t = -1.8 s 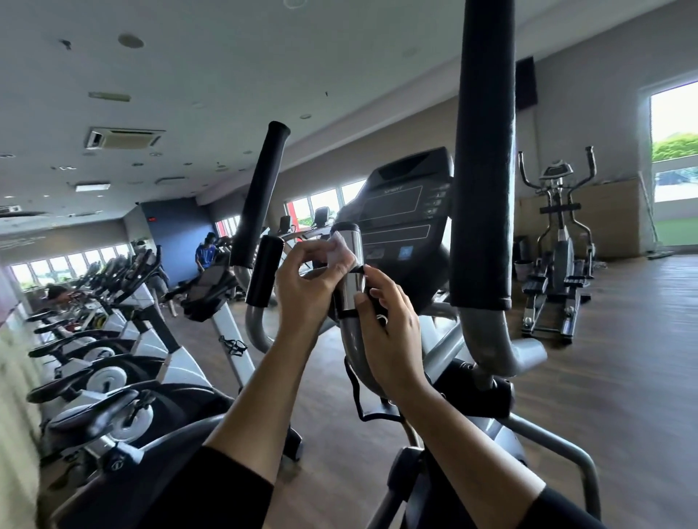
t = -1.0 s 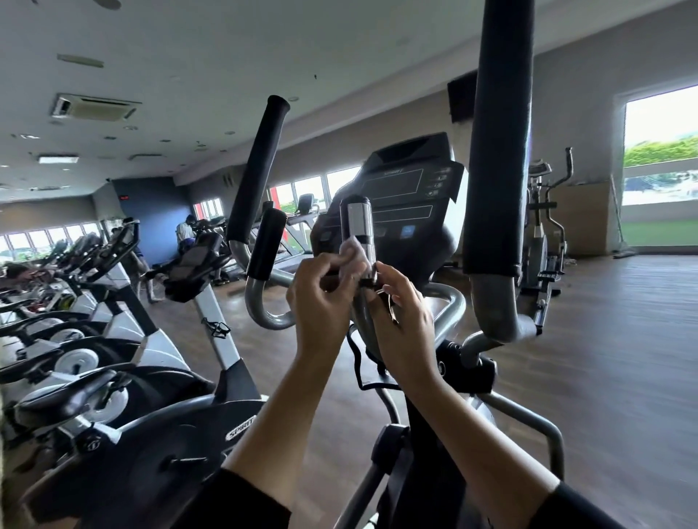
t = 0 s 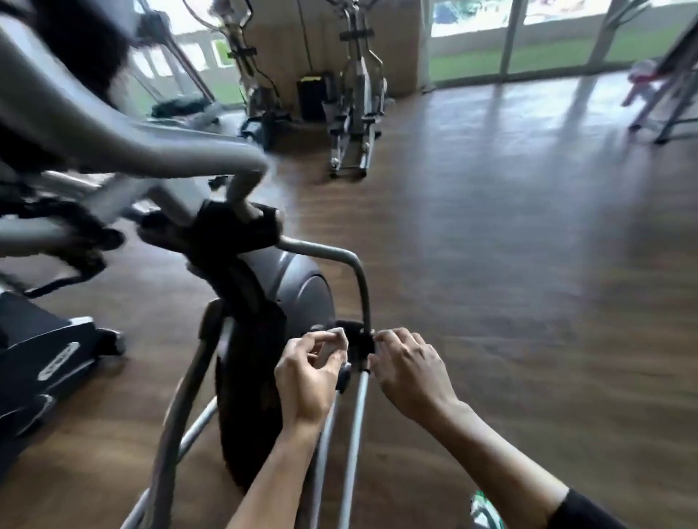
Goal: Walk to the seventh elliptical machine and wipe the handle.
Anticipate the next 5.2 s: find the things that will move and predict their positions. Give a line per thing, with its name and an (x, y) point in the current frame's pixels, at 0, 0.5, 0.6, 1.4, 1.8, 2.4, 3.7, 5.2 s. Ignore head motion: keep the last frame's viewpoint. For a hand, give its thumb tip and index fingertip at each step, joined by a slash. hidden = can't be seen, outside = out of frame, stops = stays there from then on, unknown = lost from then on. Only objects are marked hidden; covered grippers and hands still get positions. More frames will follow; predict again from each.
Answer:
small white wipe: (333, 345) (463, 241) (466, 222) (359, 144) (289, 143) (165, 181) outside outside
left hand: (342, 350)/(338, 338) (471, 247)/(469, 235) (473, 226)/(471, 215) (364, 148)/(358, 141) (293, 144)/(288, 140) (170, 181)/(162, 178) outside outside
right hand: (371, 350)/(373, 335) (497, 237)/(496, 234) (493, 218)/(492, 217) (376, 141)/(375, 142) (300, 138)/(298, 140) (175, 174)/(172, 178) outside outside

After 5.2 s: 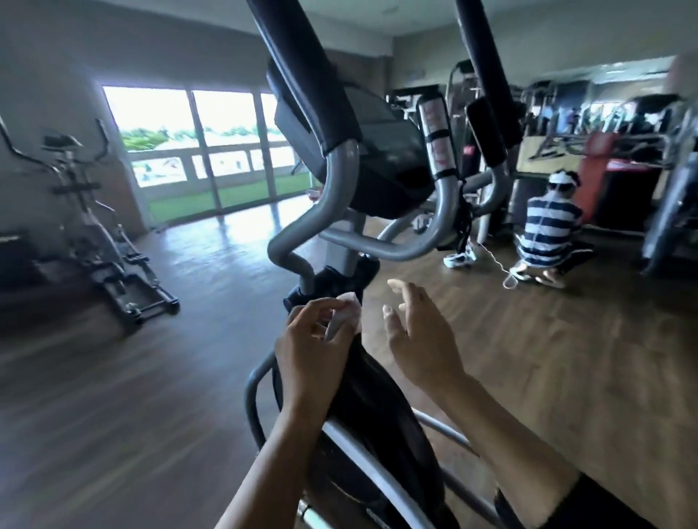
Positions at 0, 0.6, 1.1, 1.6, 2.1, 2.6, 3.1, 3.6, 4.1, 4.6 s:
small white wipe: (345, 312) (402, 185) (411, 140) (420, 103) (423, 104) (437, 93) (439, 100) (429, 96) (427, 150) (434, 134)
left hand: (354, 311)/(346, 304) (409, 193)/(406, 181) (414, 143)/(417, 126) (429, 111)/(425, 100) (430, 108)/(425, 102) (447, 91)/(437, 95) (449, 102)/(443, 100) (438, 92)/(424, 93) (431, 162)/(427, 150) (441, 137)/(436, 134)
right hand: (386, 304)/(386, 277) (444, 172)/(444, 153) (455, 132)/(449, 115) (450, 126)/(445, 101) (451, 132)/(446, 103) (453, 136)/(445, 107) (453, 138)/(444, 112) (452, 139)/(445, 111) (456, 160)/(451, 128) (459, 167)/(455, 138)

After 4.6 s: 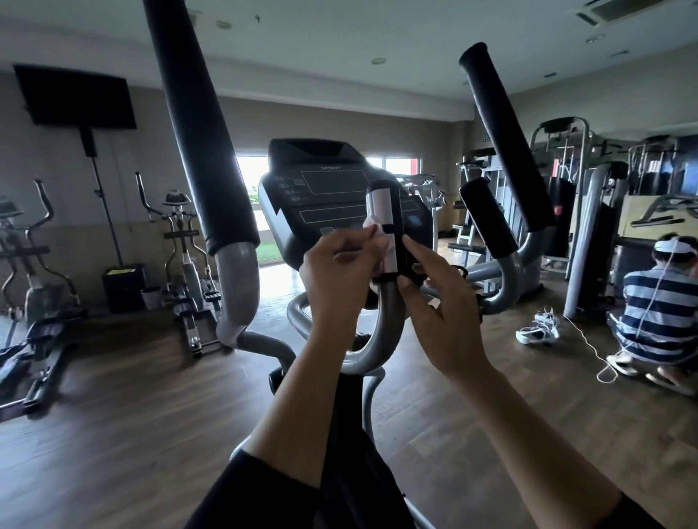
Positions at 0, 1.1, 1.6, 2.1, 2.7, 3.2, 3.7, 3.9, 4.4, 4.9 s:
small white wipe: (374, 233) (387, 228) (397, 206) (402, 214) (396, 184) (389, 219) (381, 216) (378, 215) (373, 196) (373, 246)
left hand: (383, 236)/(377, 233) (392, 223)/(391, 213) (408, 203)/(400, 196) (410, 216)/(405, 202) (409, 184)/(407, 176) (396, 225)/(385, 214) (385, 217)/(377, 208) (382, 211)/(375, 206) (374, 194)/(370, 188) (376, 248)/(370, 238)
right hand: (404, 275)/(406, 237) (406, 260)/(404, 224) (402, 261)/(401, 219) (406, 260)/(401, 216) (403, 261)/(403, 216) (410, 256)/(407, 215) (398, 253)/(397, 210) (398, 254)/(401, 213) (394, 263)/(401, 225) (397, 271)/(401, 232)

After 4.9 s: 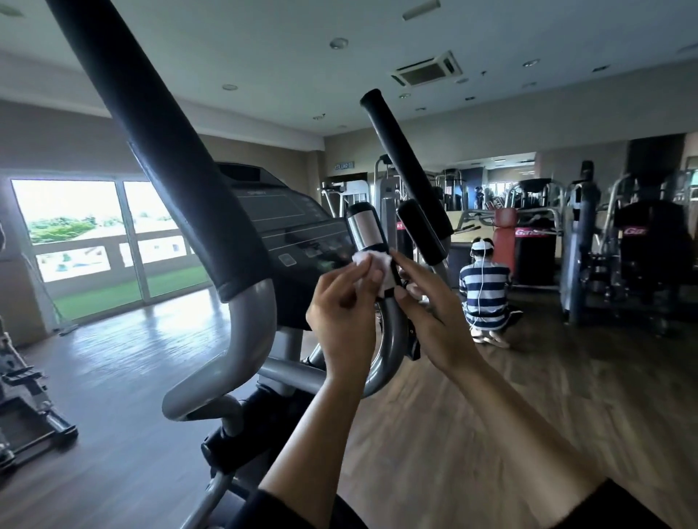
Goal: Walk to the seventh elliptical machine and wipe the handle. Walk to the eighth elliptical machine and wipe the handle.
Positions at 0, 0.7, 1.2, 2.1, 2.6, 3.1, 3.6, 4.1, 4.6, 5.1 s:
small white wipe: (372, 265) (387, 349) outside outside outside outside outside outside outside outside
left hand: (376, 267)/(366, 257) (396, 346)/(393, 328) outside outside outside outside outside outside outside outside
right hand: (396, 285)/(391, 249) (426, 368)/(417, 340) outside outside outside outside outside outside outside outside

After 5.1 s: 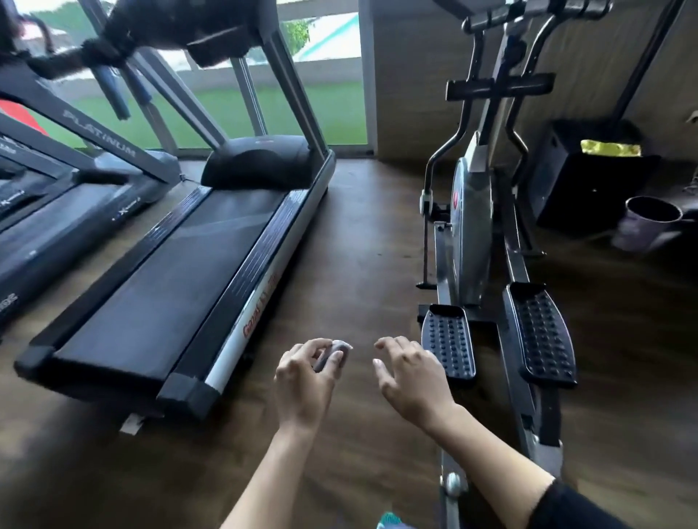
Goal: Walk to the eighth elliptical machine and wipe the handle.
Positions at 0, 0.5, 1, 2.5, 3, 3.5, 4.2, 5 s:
small white wipe: (334, 352) (366, 202) (413, 132) (473, 14) (478, 13) (478, 16) (482, 14) (500, 8)
left hand: (343, 350)/(336, 347) (371, 202)/(368, 199) (418, 130)/(418, 128) (478, 12)/(480, 8) (484, 11)/(485, 7) (478, 17)/(481, 12) (483, 23)/(486, 14) (501, 6)/(503, 2)
right hand: (375, 359)/(376, 344) (391, 211)/(394, 212) (431, 143)/(434, 141) (506, 2)/outside (508, 3)/outside (508, 4)/outside (509, 11)/outside (511, 5)/outside

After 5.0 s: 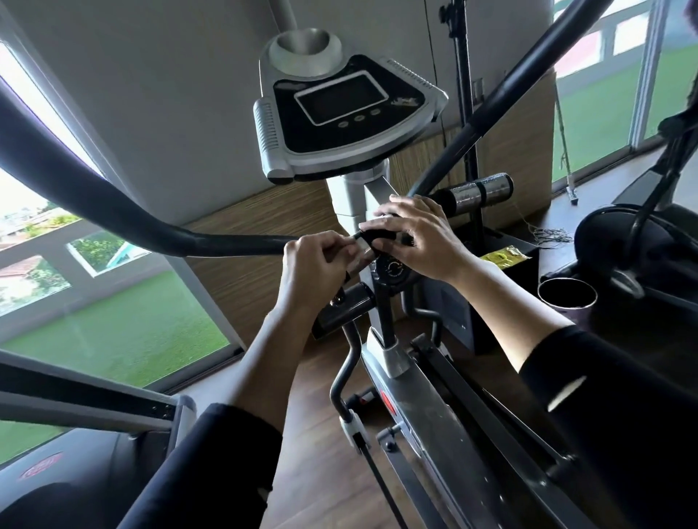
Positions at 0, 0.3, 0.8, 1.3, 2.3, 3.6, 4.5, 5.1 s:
small white wipe: (356, 251) (354, 248) (353, 254) (345, 263) (347, 267) (336, 261) (309, 286) (318, 362)
left hand: (355, 247)/(356, 240) (362, 241)/(361, 235) (362, 256)/(358, 250) (364, 271)/(348, 252) (363, 275)/(338, 260) (349, 254)/(345, 244) (323, 287)/(318, 271) (333, 357)/(331, 348)
right hand: (374, 240)/(364, 221) (374, 238)/(367, 218) (376, 241)/(367, 220) (375, 241)/(366, 219) (375, 244)/(369, 216) (372, 241)/(368, 222) (367, 256)/(369, 236) (370, 361)/(379, 343)

